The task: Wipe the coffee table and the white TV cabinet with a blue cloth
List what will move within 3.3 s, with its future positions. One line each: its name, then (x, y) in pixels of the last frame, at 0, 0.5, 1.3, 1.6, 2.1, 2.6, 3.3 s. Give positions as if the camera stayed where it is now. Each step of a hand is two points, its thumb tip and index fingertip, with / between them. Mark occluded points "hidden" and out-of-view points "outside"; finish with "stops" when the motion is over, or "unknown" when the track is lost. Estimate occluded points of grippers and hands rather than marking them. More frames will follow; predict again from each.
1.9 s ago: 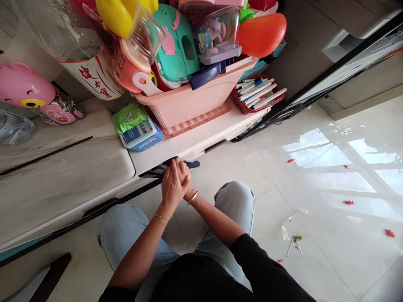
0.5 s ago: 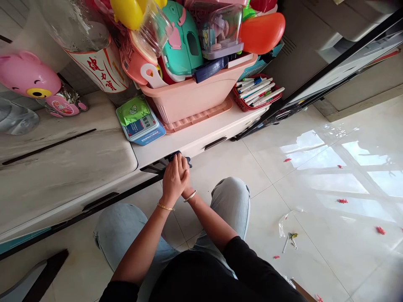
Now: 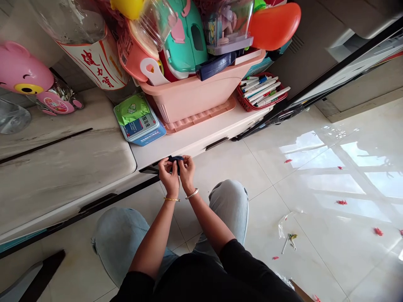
dark blue cloth: (176, 160) (184, 166) (181, 158) (177, 158) (180, 158) (184, 170) (195, 164)
left hand: (174, 162)/(169, 160) (178, 167)/(174, 166) (179, 157)/(179, 159) (175, 157)/(175, 160) (177, 156)/(177, 158) (180, 176)/(182, 172) (169, 177)/(171, 172)
right hand: (179, 159)/(181, 159) (185, 160)/(188, 162) (180, 153)/(184, 159) (179, 154)/(184, 160) (182, 151)/(186, 156) (189, 166)/(190, 167) (215, 157)/(215, 157)

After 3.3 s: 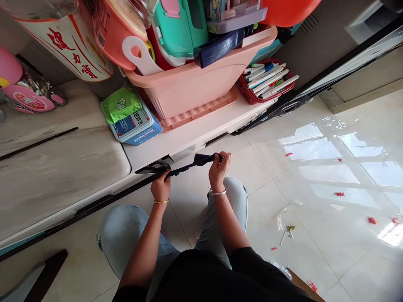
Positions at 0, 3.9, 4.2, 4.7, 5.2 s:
dark blue cloth: (195, 162) (192, 151) (179, 155) (179, 159) (185, 155)
left hand: (168, 176)/(170, 170) (190, 160)/(190, 153) (180, 163)/(184, 153) (177, 170)/(182, 164) (177, 167)/(178, 158)
right hand: (217, 155)/(216, 155) (198, 155)/(194, 147) (189, 151)/(193, 150) (185, 154)/(188, 159) (193, 149)/(197, 151)

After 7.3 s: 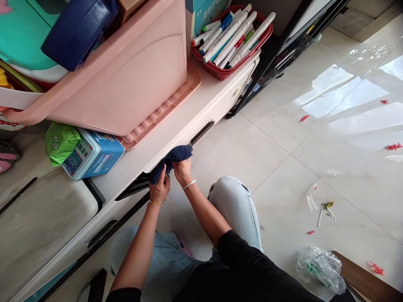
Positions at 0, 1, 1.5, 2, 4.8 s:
right hand: (173, 156)/(178, 155) (172, 159)/(177, 158) (172, 158)/(177, 157) (172, 157)/(175, 156) (166, 163)/(170, 163)

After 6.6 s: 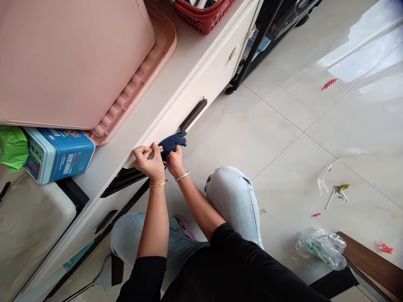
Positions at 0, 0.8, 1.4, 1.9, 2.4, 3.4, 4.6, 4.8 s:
dark blue cloth: (171, 143) (171, 143) (168, 150) (175, 155) (161, 165) (161, 159) (156, 159) (157, 159)
left hand: (154, 142)/(148, 152) (153, 144)/(149, 151) (168, 164)/(156, 158) (154, 169)/(162, 164) (155, 175)/(155, 175) (166, 171)/(165, 170) (148, 165)/(148, 162) (150, 165)/(150, 162)

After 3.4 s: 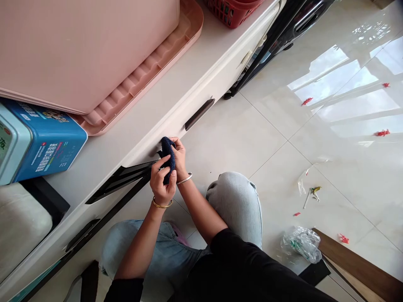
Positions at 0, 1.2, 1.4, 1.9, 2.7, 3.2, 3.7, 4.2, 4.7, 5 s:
dark blue cloth: (167, 158) (161, 157) (162, 157) (162, 156) (161, 154) (160, 155) (170, 161) (157, 176) (150, 156) (169, 134)
left hand: (174, 171)/(174, 169) (153, 163)/(152, 160) (155, 163)/(154, 161) (153, 163)/(153, 160) (154, 163)/(154, 160) (152, 164)/(151, 161) (147, 185)/(149, 178) (128, 196)/(129, 187) (151, 166)/(153, 154) unknown
right hand: (164, 141)/(168, 143) (161, 141)/(168, 147) (161, 140)/(168, 146) (161, 140)/(168, 146) (160, 141)/(167, 147) (162, 141)/(167, 146) (195, 150)/(185, 143) (180, 161)/(176, 154) (141, 169)/(138, 154) (165, 139)/(165, 123)

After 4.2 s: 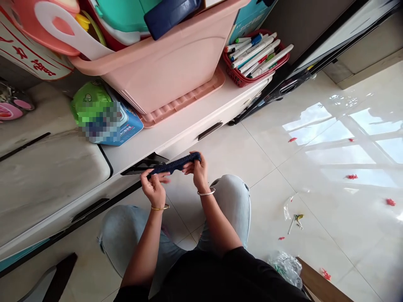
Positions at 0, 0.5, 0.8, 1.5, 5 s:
dark blue cloth: (176, 164) (169, 151) (188, 138) (183, 142) (262, 91)
left hand: (154, 173)/(153, 168) (169, 159)/(171, 152) unknown
right hand: (194, 157)/(191, 152) (161, 159)/(161, 148) (185, 141)/(187, 131) (180, 146)/(190, 131) (259, 87)/(279, 72)

